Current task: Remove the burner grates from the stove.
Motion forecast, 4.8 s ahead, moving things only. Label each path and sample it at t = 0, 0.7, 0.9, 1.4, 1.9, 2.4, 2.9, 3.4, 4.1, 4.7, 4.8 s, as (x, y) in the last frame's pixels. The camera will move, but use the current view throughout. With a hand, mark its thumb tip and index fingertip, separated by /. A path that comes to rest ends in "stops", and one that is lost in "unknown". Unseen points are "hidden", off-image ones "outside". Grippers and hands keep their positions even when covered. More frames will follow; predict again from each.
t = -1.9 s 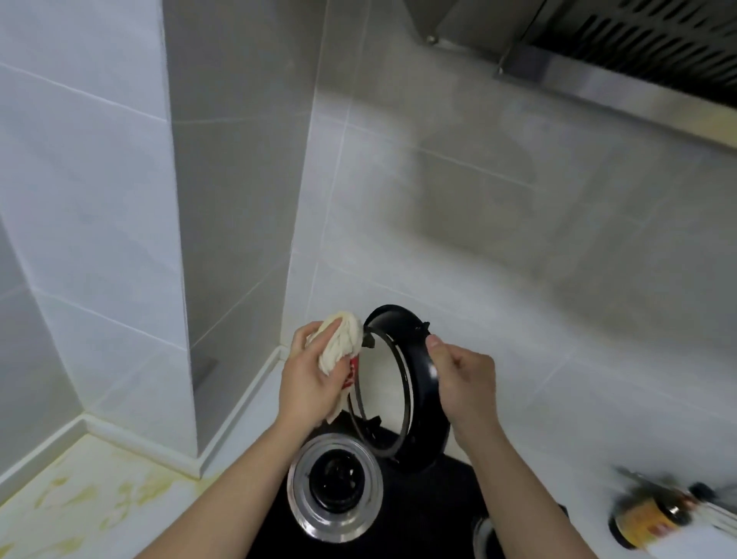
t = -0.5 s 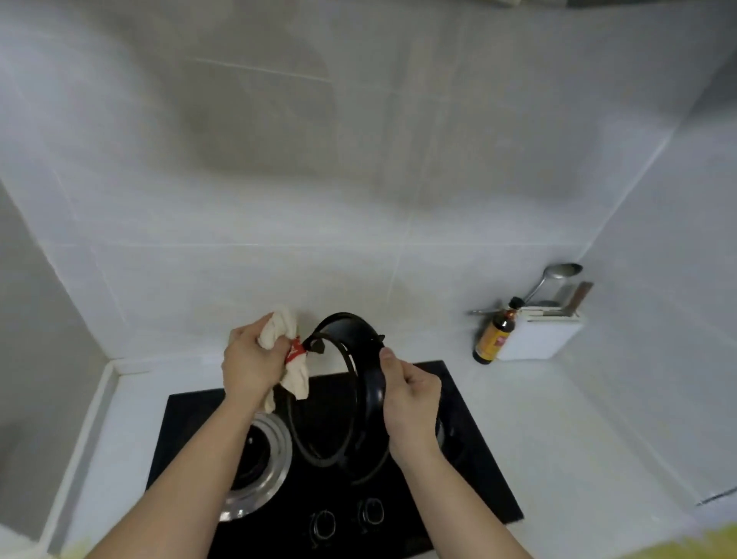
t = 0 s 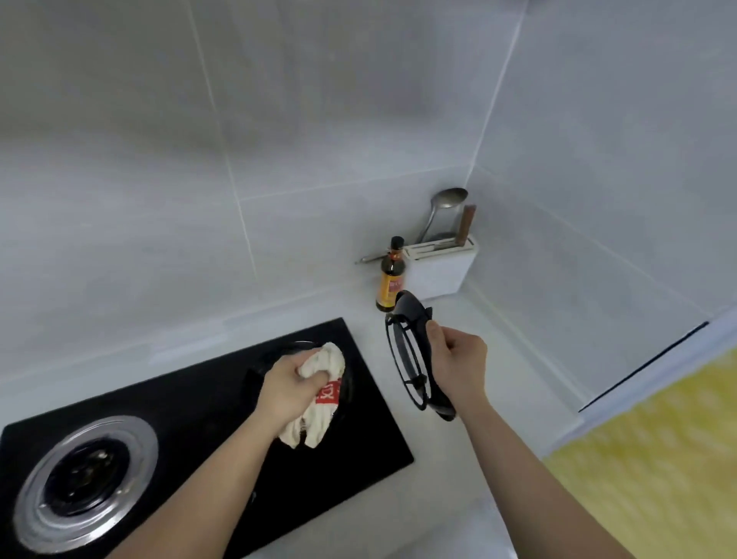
black round burner grate: (419, 355) (490, 375) (473, 382) (475, 394) stops
black round burner grate: (299, 386) (299, 386) (299, 386) (299, 386) (299, 386) (299, 392) (298, 391) (308, 392) (315, 383) (298, 391) (299, 391)
cream cloth with red label: (318, 392) (373, 425) (362, 428) (302, 447) (231, 410) (256, 422) (243, 433) (255, 412) (256, 398) (246, 384) (247, 389)
left hand: (325, 379)/(335, 357) (384, 409)/(387, 388) (371, 411)/(376, 389) (313, 425)/(311, 401) (243, 418)/(246, 388) (253, 436)/(281, 412) (248, 429)/(276, 410) (249, 428)/(281, 411) (258, 400)/(283, 388) (234, 391)/(269, 379) (239, 397)/(270, 384)
right hand: (433, 324)/(451, 356) (466, 366)/(475, 388) (435, 399)/(450, 409) (443, 430)/(454, 441) (345, 425)/(344, 459) (307, 442)/(296, 468) (308, 438)/(298, 463) (336, 427)/(338, 452) (294, 425)/(282, 454) (297, 445)/(300, 461) (296, 444)/(298, 460)

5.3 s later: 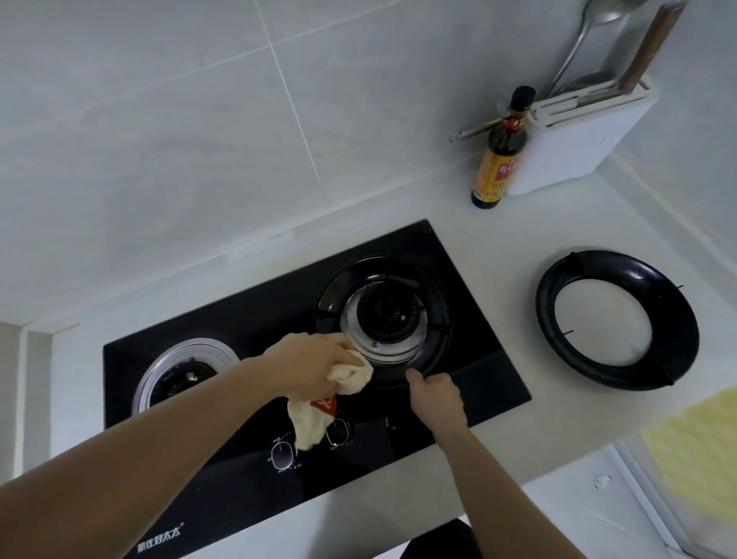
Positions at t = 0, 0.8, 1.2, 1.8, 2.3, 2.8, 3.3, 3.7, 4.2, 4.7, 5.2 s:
black round burner grate: (383, 319) (403, 312) (398, 306) (384, 322) (388, 317) (385, 320) (386, 315) (387, 311) (390, 308) (396, 267) (411, 258)
cream cloth with red label: (328, 386) (329, 320) (346, 283) (333, 297) (353, 275) (386, 277) (415, 314) (403, 285) (343, 287) (307, 298) (312, 286)
left hand: (337, 382)/(370, 363) (321, 323)/(348, 322) (332, 296)/(361, 289) (320, 304)/(356, 299) (338, 281)/(372, 279) (387, 277)/(406, 263) (428, 304)/(447, 290) (397, 286)/(416, 271) (340, 269)/(340, 243) (307, 289)/(291, 240) (309, 290)/(281, 233)
right hand: (409, 370)/(413, 398) (359, 380)/(362, 360) (374, 383)/(369, 357) (408, 393)/(405, 375) (403, 382)/(397, 373) (403, 383)/(398, 371) (406, 380)/(399, 370) (406, 377)/(401, 366) (415, 357)/(409, 356) (383, 219)/(416, 235) (407, 206)/(434, 254)

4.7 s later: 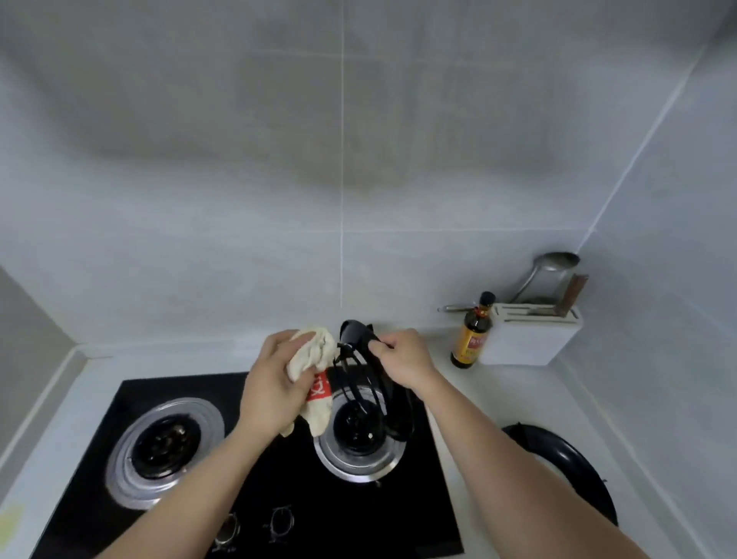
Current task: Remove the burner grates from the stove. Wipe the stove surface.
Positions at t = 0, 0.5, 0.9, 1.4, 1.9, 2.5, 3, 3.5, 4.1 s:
black round burner grate: (374, 380) (383, 370) (406, 339) (445, 389) (531, 411) (559, 486) (559, 489) stops
cream cloth with red label: (311, 375) (318, 367) (370, 429) (405, 384) (415, 410) (387, 418) (347, 447) (303, 440) (281, 440)
left hand: (314, 368)/(315, 336) (315, 369)/(312, 331) (368, 431)/(368, 387) (404, 373)/(404, 337) (412, 392)/(421, 391) (392, 396)/(397, 389) (353, 423)/(350, 406) (303, 453)/(304, 419) (282, 459)/(289, 418)
right hand: (374, 343)/(391, 358) (385, 335)/(391, 364) (428, 317)/(424, 343) (470, 384)/(466, 400) (545, 432)/(555, 444) (536, 505)/(537, 510) (516, 521)/(527, 514) (358, 475)/(357, 442) (296, 440)/(291, 415)

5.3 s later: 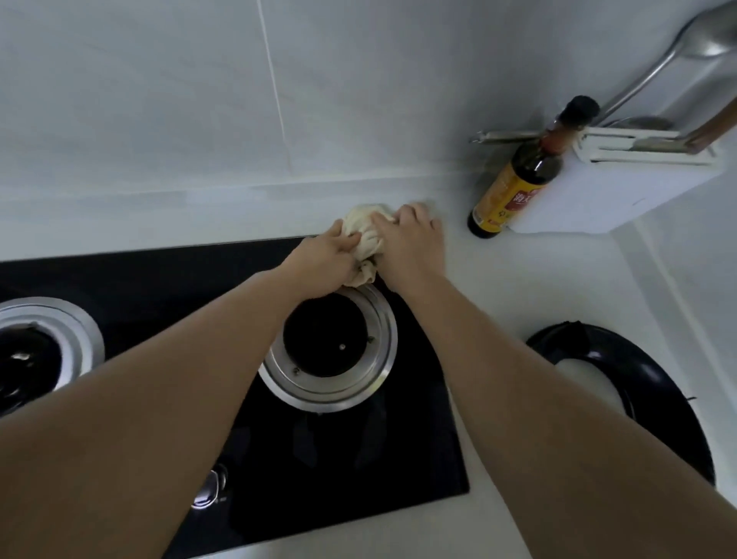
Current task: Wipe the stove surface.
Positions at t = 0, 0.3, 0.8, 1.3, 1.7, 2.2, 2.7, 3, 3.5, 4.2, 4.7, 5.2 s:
cream cloth with red label: (365, 239) (399, 259) (445, 360) (376, 464) (260, 438) (197, 362) (226, 275) (349, 238) (442, 312) (330, 484) (211, 410) (172, 260)
left hand: (351, 252)/(359, 229) (386, 279)/(391, 276) (424, 380)/(425, 362) (345, 485)/(365, 486) (225, 460)/(255, 452) (182, 407)/(200, 357) (237, 299)/(238, 258) (351, 256)/(356, 226) (427, 329)/(451, 316) (318, 529)/(329, 518) (204, 427)/(204, 396) (156, 260)/(159, 236)
right hand: (378, 248)/(379, 221) (405, 281)/(417, 269) (447, 404)/(463, 406) (352, 524)/(376, 530) (241, 490)/(252, 489) (229, 379)/(228, 356) (260, 280)/(241, 241) (367, 255)/(367, 221) (451, 347)/(454, 360) (302, 537)/outside (209, 435)/(220, 418) (179, 265)/(182, 237)

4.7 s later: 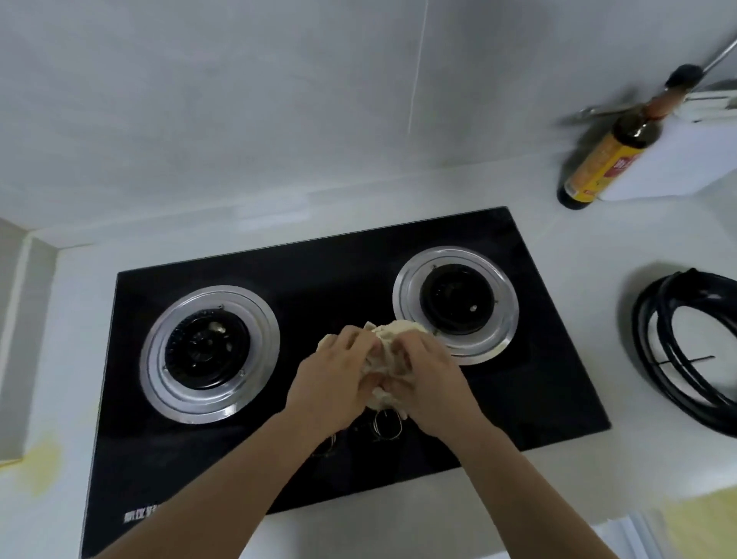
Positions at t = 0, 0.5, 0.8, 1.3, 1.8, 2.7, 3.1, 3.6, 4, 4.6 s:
cream cloth with red label: (386, 357) (320, 247) (318, 326) (275, 252) (253, 261) (106, 378) (150, 485) (257, 417) (108, 446) (113, 376)
left hand: (384, 370)/(379, 346) (310, 247)/(309, 228) (303, 340)/(318, 306) (260, 264)/(265, 241) (230, 270)/(243, 254) (94, 412)/(96, 389) (146, 536)/(152, 492) (269, 457)/(257, 410) (123, 488)/(107, 447) (129, 411)/(113, 378)
right hand: (385, 379)/(396, 362) (325, 251)/(325, 228) (302, 353)/(313, 304) (280, 271)/(274, 237) (252, 283)/(254, 250) (87, 423)/(103, 374) (169, 523)/(166, 492) (284, 434)/(270, 402) (132, 476)/(116, 434) (127, 394)/(115, 358)

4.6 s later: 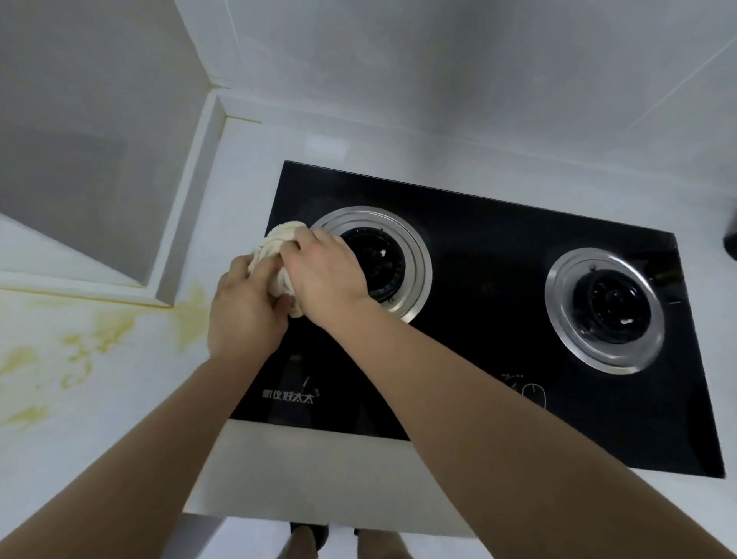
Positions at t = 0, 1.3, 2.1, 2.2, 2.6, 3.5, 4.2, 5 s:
cream cloth with red label: (280, 260) (418, 319) (395, 397) (393, 377) (482, 313) (398, 337) (538, 449) (475, 452)
left hand: (282, 299)/(277, 262) (407, 346)/(437, 317) (372, 438)/(396, 409) (376, 421)/(396, 389) (459, 339)/(491, 305) (378, 359)/(405, 340) (517, 484)/(556, 454) (455, 482)/(466, 452)
right hand: (291, 282)/(288, 244) (417, 345)/(449, 328) (401, 448)/(401, 409) (406, 415)/(407, 387) (492, 332)/(502, 321) (417, 336)/(411, 323) (546, 495)/(564, 475) (474, 487)/(496, 449)

